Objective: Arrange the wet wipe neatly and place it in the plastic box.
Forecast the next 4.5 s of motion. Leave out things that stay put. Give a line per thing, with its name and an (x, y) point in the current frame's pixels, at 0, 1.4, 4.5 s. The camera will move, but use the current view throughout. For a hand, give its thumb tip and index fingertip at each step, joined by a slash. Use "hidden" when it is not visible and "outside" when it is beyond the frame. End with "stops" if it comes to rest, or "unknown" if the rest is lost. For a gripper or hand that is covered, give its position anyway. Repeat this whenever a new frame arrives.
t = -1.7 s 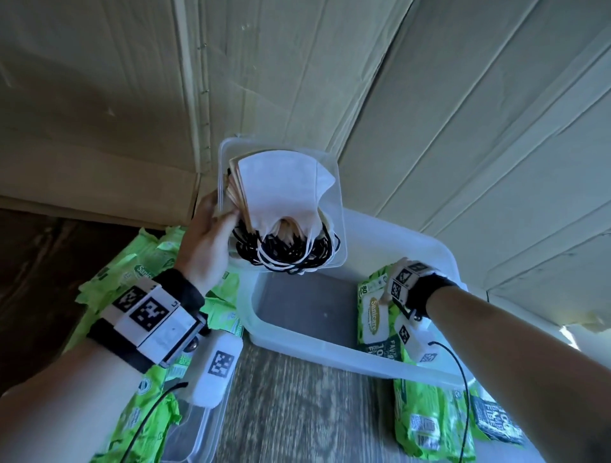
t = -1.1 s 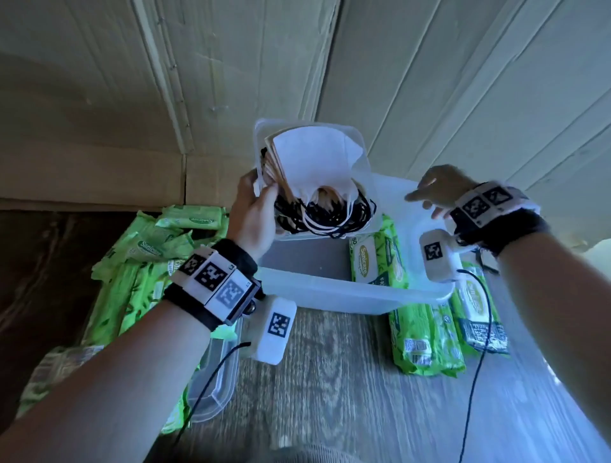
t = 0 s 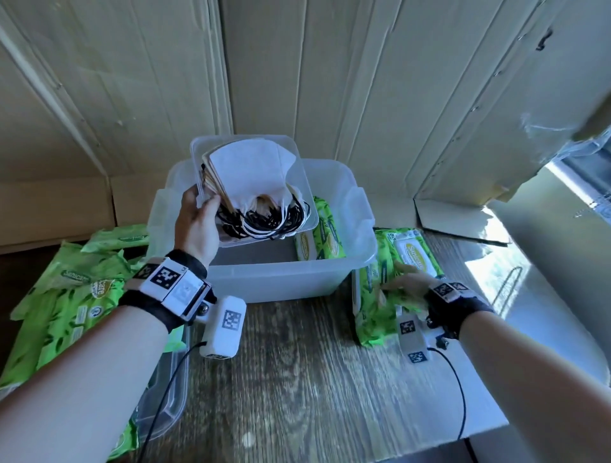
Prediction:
small clear tub of face masks: (254, 189) (256, 190) (207, 173)
large green wet wipe pack: (376, 296) (368, 332) (273, 250)
left hand: (216, 192)/(210, 185) (213, 196)/(203, 186) (144, 196)/(160, 194)
right hand: (386, 293)/(387, 268) (355, 314)/(336, 307) (263, 264)/(257, 257)

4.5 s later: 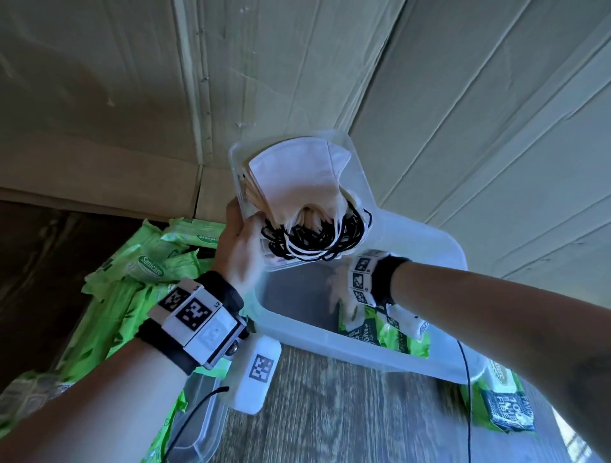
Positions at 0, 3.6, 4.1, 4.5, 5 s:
small clear tub of face masks: (304, 199) (402, 298) stops
large green wet wipe pack: (499, 393) (499, 393) (485, 389) (481, 404) (480, 450)
left hand: (256, 221)/(264, 217) (413, 438)/(416, 429) (463, 391)/(429, 376) (454, 390)/(430, 411) (482, 455)/(429, 428)
right hand: (341, 322)/(329, 306) (503, 385)/(525, 377) (452, 444)/(471, 429) (464, 406)/(473, 409) (485, 441)/(461, 425)

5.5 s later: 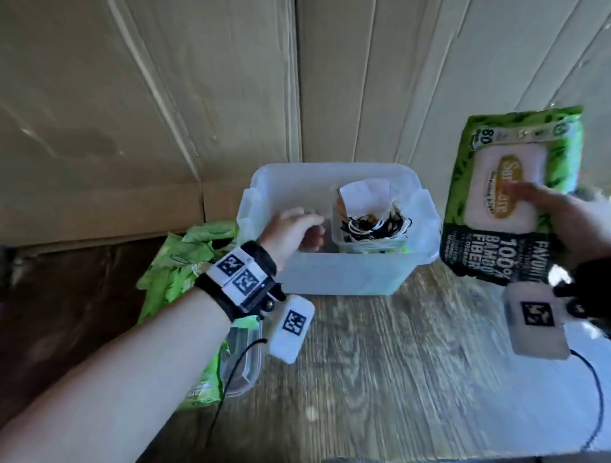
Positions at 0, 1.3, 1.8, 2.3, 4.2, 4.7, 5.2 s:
large green wet wipe pack: (511, 196) (263, 218) (273, 229) (241, 216) stops
large green wet wipe pack: (170, 291) (215, 225) (206, 220) (206, 206) hidden hidden (166, 210)
left hand: (320, 221)/(325, 224) (205, 201)/(193, 189) (206, 197)/(198, 184) (211, 183)/(205, 178) unknown
right hand: (497, 182)/(498, 179) (289, 221)/(300, 214) (295, 230)/(283, 216) (266, 201)/(267, 199) unknown

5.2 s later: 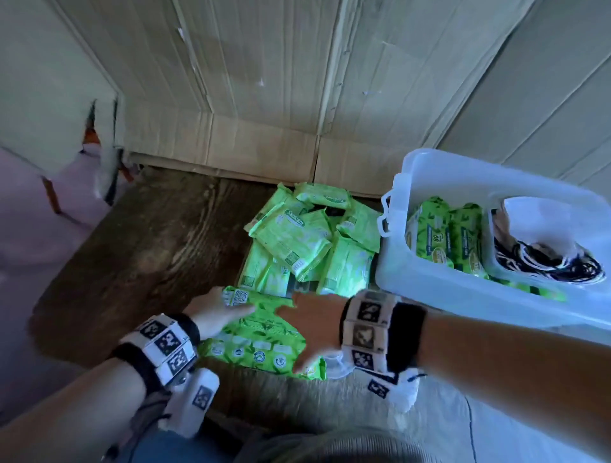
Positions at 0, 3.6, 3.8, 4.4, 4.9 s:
large green wet wipe pack: (263, 334) (420, 222) stops
bunch of small light green wipe packs: (291, 239) (295, 236) (288, 234) (293, 224) (284, 239)
left hand: (253, 305)/(221, 289) (269, 247)/(260, 238) (285, 241)/(256, 233) (260, 202)/(276, 209) (282, 230)/(281, 210)
right hand: (294, 372)/(282, 309) (320, 226)/(334, 215) (302, 264)/(308, 232) (310, 219)/(320, 206) (327, 262)/(340, 236)

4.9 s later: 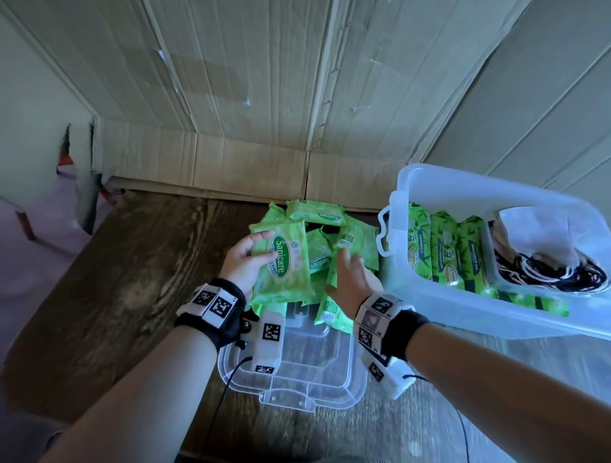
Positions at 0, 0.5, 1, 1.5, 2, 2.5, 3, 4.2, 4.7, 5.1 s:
bunch of small light green wipe packs: (281, 262) (274, 265) (288, 261) (250, 258) (235, 262) (319, 291) (433, 405) (450, 388) (495, 386) (507, 384)
left hand: (279, 255)/(277, 235) (272, 255)/(279, 237) (298, 247)/(293, 250) (255, 246)/(252, 243) (238, 242)/(231, 244) (292, 263)/(299, 267) (466, 413)/(395, 350) (425, 359)/(461, 345) (486, 357)/(461, 349) (506, 401)/(450, 326)
right hand: (327, 284)/(338, 255) (321, 309)/(355, 267) (310, 265)/(301, 249) (317, 271)/(289, 234) (310, 232)/(304, 223) (349, 272)/(352, 237) (456, 403)/(444, 347) (479, 422)/(470, 375) (514, 396)/(504, 382) (521, 419)/(516, 357)

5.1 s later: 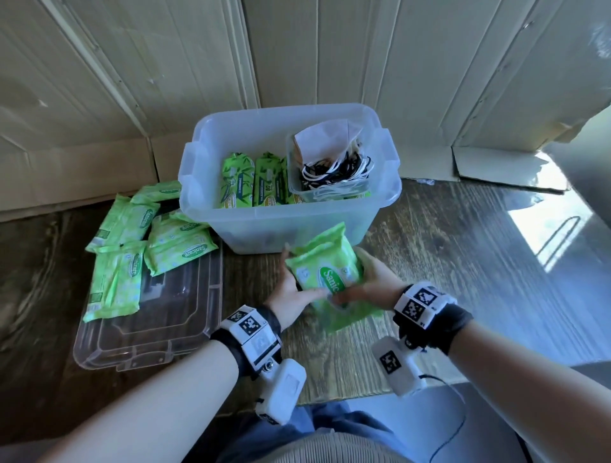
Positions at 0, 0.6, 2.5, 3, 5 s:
bunch of small light green wipe packs: (329, 279) (346, 286) hidden hidden (264, 153)
left hand: (328, 292)/(287, 249) (329, 311)/(315, 247) unknown
right hand: (331, 301)/(334, 254) (359, 311)/(368, 253) unknown

